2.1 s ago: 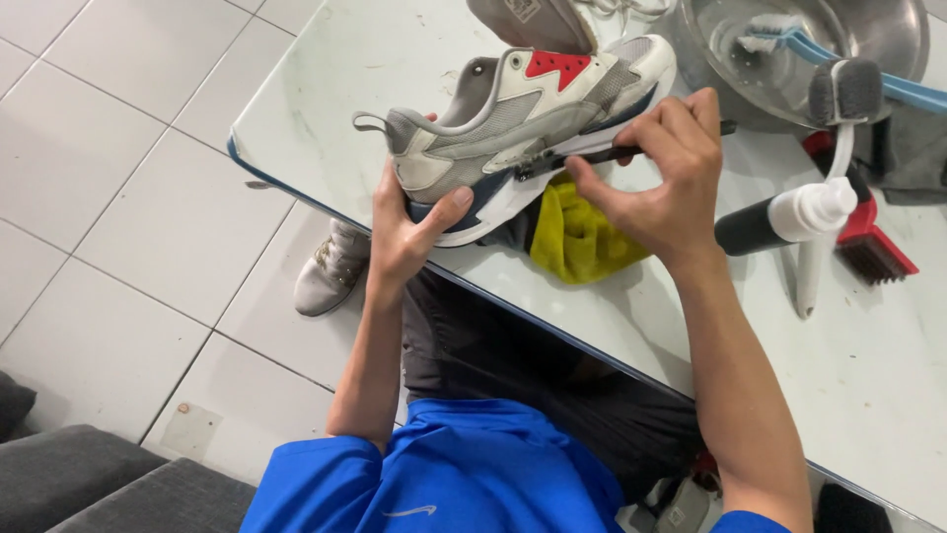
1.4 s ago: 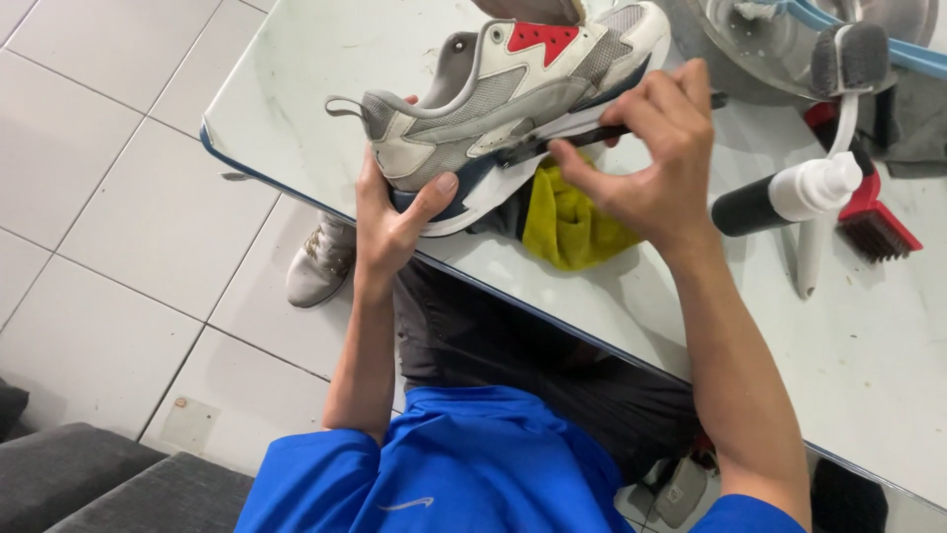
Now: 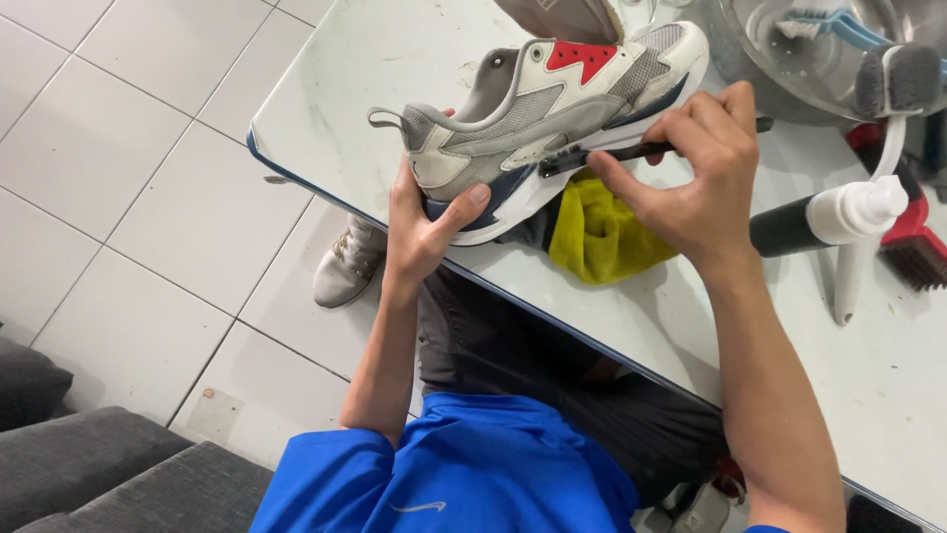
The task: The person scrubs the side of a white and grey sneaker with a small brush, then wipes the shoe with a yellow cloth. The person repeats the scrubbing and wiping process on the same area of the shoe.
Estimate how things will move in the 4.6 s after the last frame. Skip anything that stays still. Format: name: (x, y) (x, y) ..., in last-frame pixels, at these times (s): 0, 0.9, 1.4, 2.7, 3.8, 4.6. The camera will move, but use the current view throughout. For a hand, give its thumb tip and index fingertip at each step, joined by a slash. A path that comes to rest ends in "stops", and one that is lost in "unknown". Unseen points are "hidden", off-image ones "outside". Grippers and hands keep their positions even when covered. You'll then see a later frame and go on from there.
black toothbrush: (648, 150) (610, 173) (667, 141) (646, 155) (632, 161) (627, 164)
right hand: (581, 168)/(637, 161) (560, 186)/(616, 178) (593, 161)/(655, 163) (586, 162)/(634, 173) (572, 170)/(618, 171) (571, 173)/(627, 173)

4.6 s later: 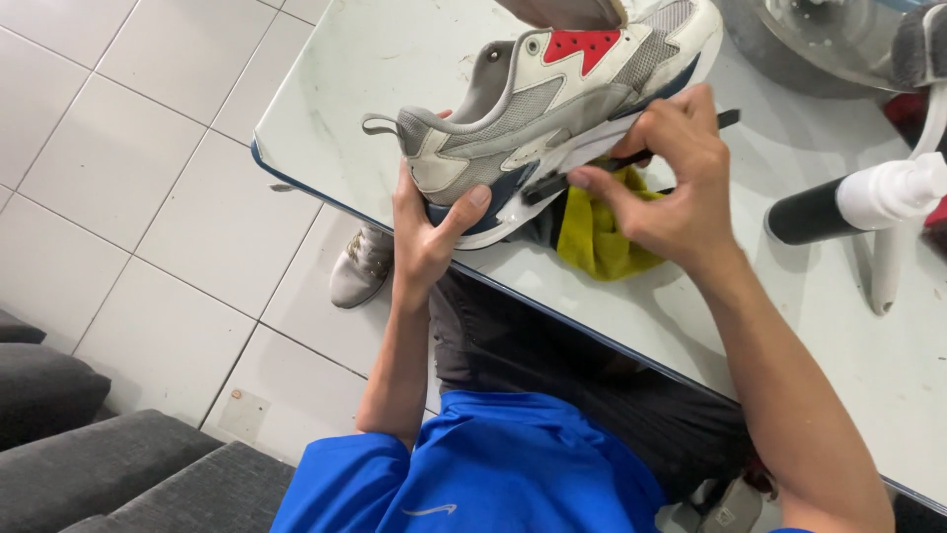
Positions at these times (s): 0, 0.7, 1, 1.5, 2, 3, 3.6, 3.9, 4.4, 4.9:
white and grey sneaker: (552, 113) (550, 113) (552, 111) (552, 111) (551, 111) (543, 119) (541, 126) stops
black toothbrush: (629, 157) (661, 139) (655, 147) (644, 154) (673, 130) (679, 152) (637, 171) (645, 158) (669, 146) (649, 160)
left hand: (484, 189)/(449, 119) (484, 190)/(448, 122) (485, 191)/(451, 122) (483, 192)/(450, 123) (483, 195)/(450, 126) (479, 196)/(450, 129) (454, 178)/(452, 139) stops
right hand: (571, 168)/(630, 166) (585, 154)/(621, 146) (583, 155)/(618, 153) (572, 160)/(611, 159) (582, 152)/(623, 146) (583, 155)/(634, 163) (561, 174)/(606, 177) (575, 162)/(614, 167) (587, 147)/(628, 160) (568, 168)/(616, 172)

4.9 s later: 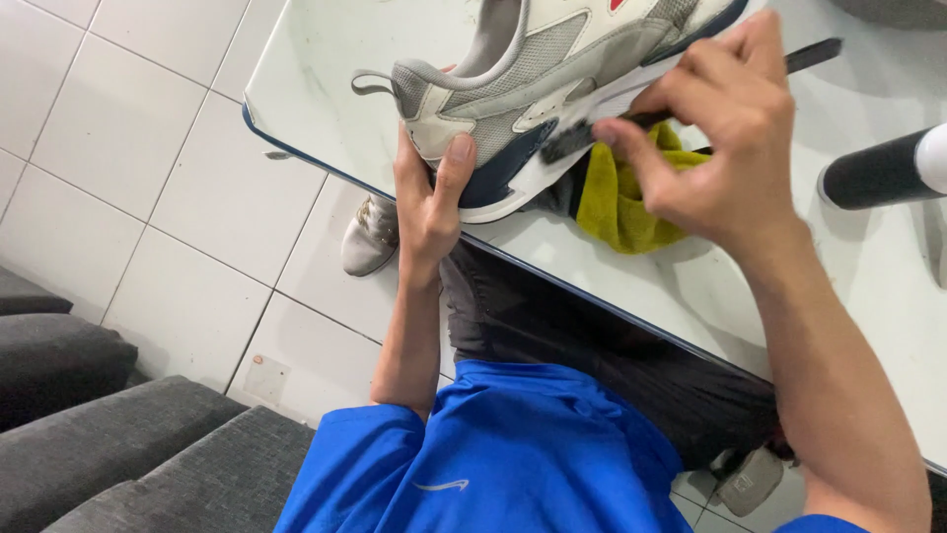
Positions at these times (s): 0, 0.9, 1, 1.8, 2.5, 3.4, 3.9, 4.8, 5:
white and grey sneaker: (559, 71) (553, 67) (552, 75) (553, 70) (557, 67) (567, 60) (567, 60) stops
black toothbrush: (687, 104) (697, 92) (677, 105) (730, 68) (734, 72) (711, 78) (683, 89) (657, 115) (720, 68)
right hand: (589, 116)/(645, 120) (599, 98)/(652, 105) (584, 113)/(642, 117) (622, 76)/(684, 95) (629, 80)/(684, 101) (615, 79)/(664, 101) (589, 101)/(644, 112) (575, 125)/(627, 129) (603, 89)/(656, 98)

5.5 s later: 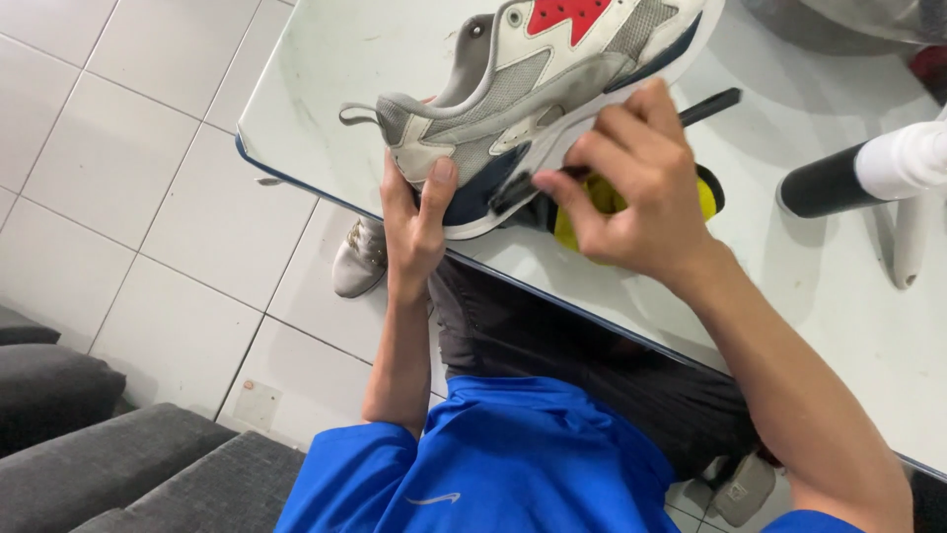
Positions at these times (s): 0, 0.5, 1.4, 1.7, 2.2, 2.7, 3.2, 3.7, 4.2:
black toothbrush: (614, 151) (657, 116) (630, 140) (623, 145) (644, 130) (641, 143) (667, 113) (614, 149) (668, 112)
right hand: (542, 164)/(590, 167) (564, 135)/(612, 144) (558, 141)/(605, 153) (553, 152)/(599, 161) (554, 150)/(600, 157) (563, 154)/(610, 159) (567, 143)/(616, 143) (540, 167)/(588, 169) (571, 140)/(620, 139)

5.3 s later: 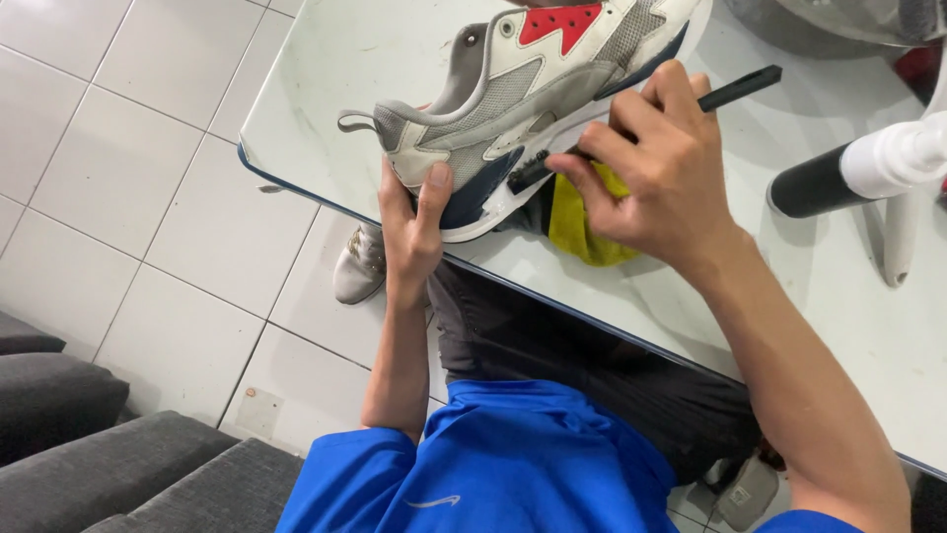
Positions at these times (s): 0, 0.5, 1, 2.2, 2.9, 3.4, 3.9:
black toothbrush: (642, 129) (663, 108) (615, 144) (670, 109) (666, 108) (613, 142) (664, 102)
right hand: (548, 150)/(603, 151) (570, 124)/(620, 132) (548, 159)/(590, 165) (583, 115)/(632, 139) (571, 124)/(620, 138) (542, 155)/(587, 158) (569, 125)/(619, 134)

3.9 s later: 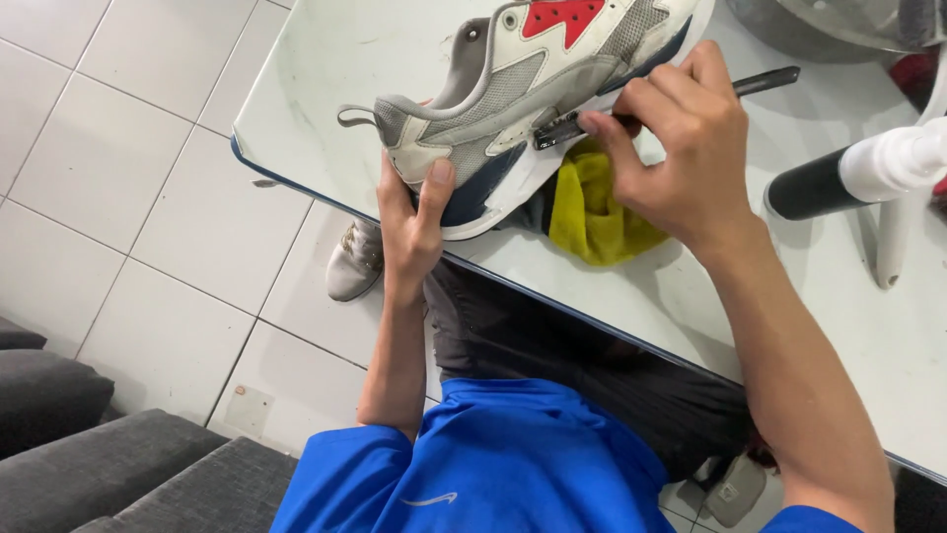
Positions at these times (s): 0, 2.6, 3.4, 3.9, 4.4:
white and grey sneaker: (534, 95) (523, 97) (518, 94) (519, 96) (515, 80)
black toothbrush: (663, 107) outside outside outside outside
left hand: (442, 164)/(430, 116) (446, 156)/(426, 101) (440, 154)/(426, 105) (442, 157)/(427, 104) (431, 146)/(419, 97)
right hand: (567, 128)/(617, 137) outside outside outside unknown

